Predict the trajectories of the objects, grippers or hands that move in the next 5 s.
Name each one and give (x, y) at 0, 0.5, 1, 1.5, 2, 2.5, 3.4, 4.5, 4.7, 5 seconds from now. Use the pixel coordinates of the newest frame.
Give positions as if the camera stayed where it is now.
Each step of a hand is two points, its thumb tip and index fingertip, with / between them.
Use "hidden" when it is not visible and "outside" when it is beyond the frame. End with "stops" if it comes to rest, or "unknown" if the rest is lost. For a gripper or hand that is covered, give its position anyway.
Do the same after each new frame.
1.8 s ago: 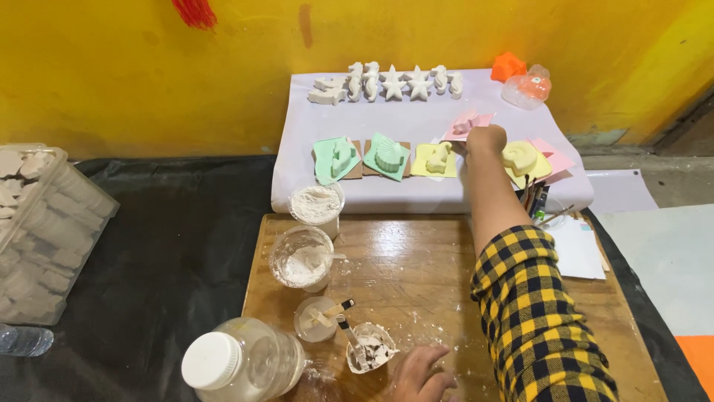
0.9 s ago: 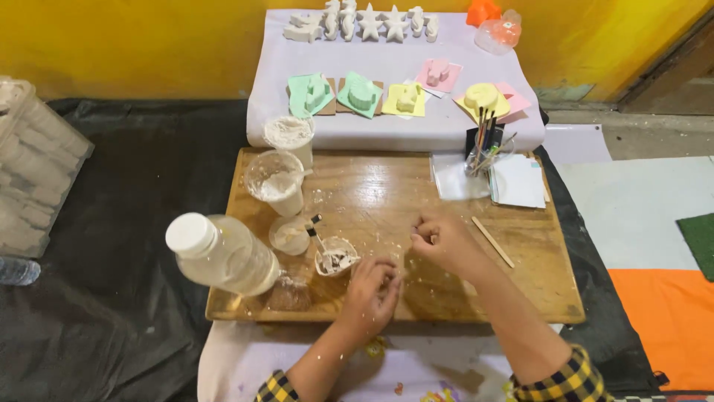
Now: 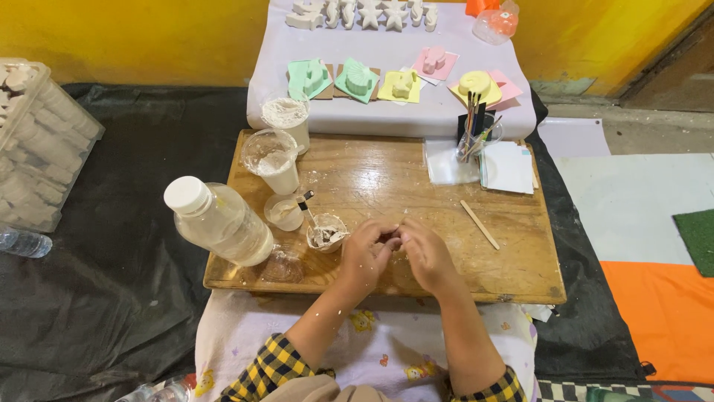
small cup of plaster scraps with stirrer: (326, 234) (326, 234) (326, 234) (326, 234) (338, 227) (324, 193) stops
left hand: (403, 240)/(400, 230) (398, 241)/(395, 238) (391, 247)/(387, 240) (329, 266)/(293, 241) (337, 254)/(304, 214) (343, 248)/(312, 211) (355, 252)/(353, 243) (376, 258)/(370, 249) (368, 232)/(368, 230) (368, 237)/(358, 235)
right hand: (405, 229)/(390, 245) (395, 235)/(399, 251) (397, 230)/(406, 242) (358, 256)/(375, 208) (345, 249)/(375, 199) (330, 215)/(352, 166) (328, 274)/(321, 248) (368, 241)/(371, 239) (385, 239)/(380, 232) (348, 261)/(358, 252)

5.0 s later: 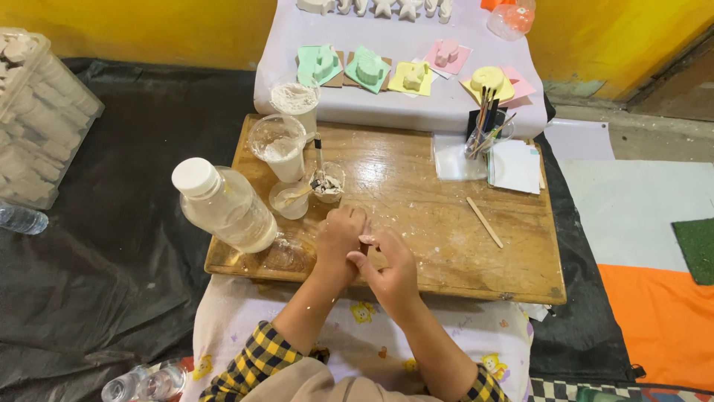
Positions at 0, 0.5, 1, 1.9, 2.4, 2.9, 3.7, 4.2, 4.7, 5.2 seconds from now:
wooden craft stick: (484, 222) (484, 222) (484, 222) (484, 222) (475, 207) (521, 225) (385, 233) (364, 239) (384, 222) hidden
left hand: (369, 229)/(360, 226) (374, 225)/(366, 224) (366, 224)/(363, 216) (380, 228)/(382, 214) (373, 236)/(356, 241) (354, 230)/(369, 211) (338, 219)/(351, 212) (306, 232)/(319, 223) (302, 234)/(314, 223) (310, 230)/(321, 221)
right hand: (350, 252)/(361, 243) (340, 300)/(327, 254) (339, 293)/(335, 251) (391, 250)/(383, 238) (456, 229)/(454, 222) (522, 238)/(523, 240) (381, 256)/(385, 250) (373, 249)/(376, 249) (381, 232)/(386, 236) (400, 223)/(404, 227)

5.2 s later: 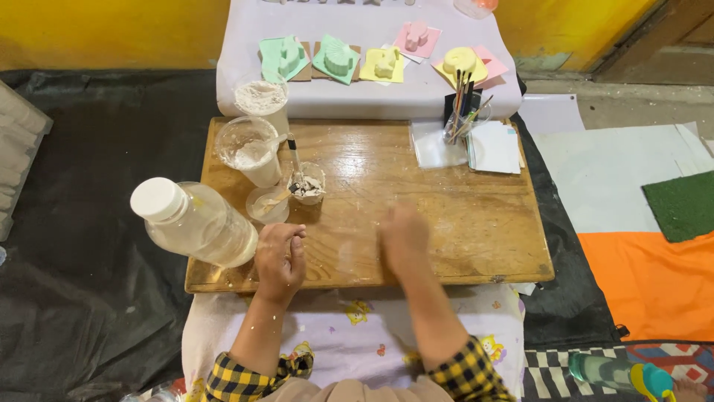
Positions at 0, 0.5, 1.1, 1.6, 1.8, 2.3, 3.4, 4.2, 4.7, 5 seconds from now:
wooden craft stick: hidden hidden (413, 208) (423, 200) (428, 197) (462, 185) (422, 225) (496, 220) (489, 210) (480, 224)
left hand: (294, 237)/(305, 227) (298, 235)/(307, 226) (302, 234)/(309, 227) stops
right hand: (386, 217)/(391, 221) (399, 250)/(400, 243) (413, 221)/(416, 222) (386, 182)/(384, 183) (425, 204)/(425, 207) (464, 196)/(462, 193) (422, 235)/(421, 234) (495, 233)/(497, 235) (487, 221)/(488, 225) (474, 228)/(477, 230)

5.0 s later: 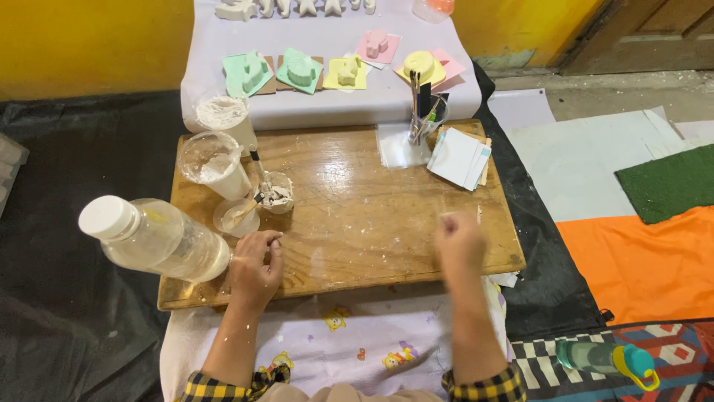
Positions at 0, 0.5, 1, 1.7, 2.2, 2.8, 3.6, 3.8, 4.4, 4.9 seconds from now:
wooden craft stick: (446, 220) (450, 214) (487, 160) (452, 152) (451, 162) stops
stack of white paper squares: (459, 159) (459, 159) (459, 152) (458, 143) stops
green dolphin mold: (248, 74) (248, 74) (248, 74) (248, 74) (248, 74) (248, 74) (242, 67) (241, 68) (293, 139) (350, 217)
cardboard square with pink patch: (268, 84) (268, 84) (268, 84) (268, 84) (268, 84) (268, 84) (254, 77) (255, 78) (323, 103) (338, 254)
left hand: (274, 243)/(280, 238) (274, 242)/(281, 237) (274, 241)/(280, 237) (275, 241)/(282, 237) (284, 242)/(279, 246) (286, 250)/(284, 245) (288, 247)/(288, 243) (289, 246)/(287, 244) (296, 252)/(295, 236) (310, 245)/(345, 231)
right hand: (443, 225)/(445, 226) (456, 226)/(456, 223) (467, 184)/(486, 162) (461, 158)/(457, 147) (402, 185)/(399, 194) (270, 96)/(257, 62) (261, 72)/(254, 55) (263, 66)/(252, 55) (336, 104)/(349, 117) (354, 251)/(365, 252)

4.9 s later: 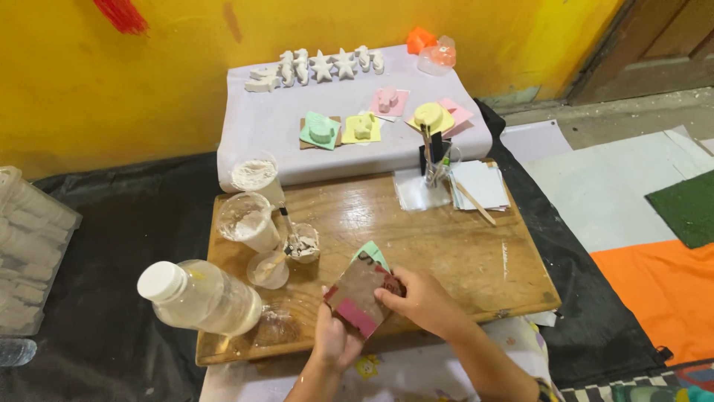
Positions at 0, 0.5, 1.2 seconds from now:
green dolphin mold: (371, 259) (339, 274) (328, 274)
cardboard square with pink patch: (363, 296) (504, 192) (481, 184)
left hand: (336, 288)/(368, 274) (303, 281)/(335, 264) (294, 282)/(322, 263)
right hand: (378, 293)/(388, 293) (536, 197)/(533, 203) (478, 206)/(493, 202)

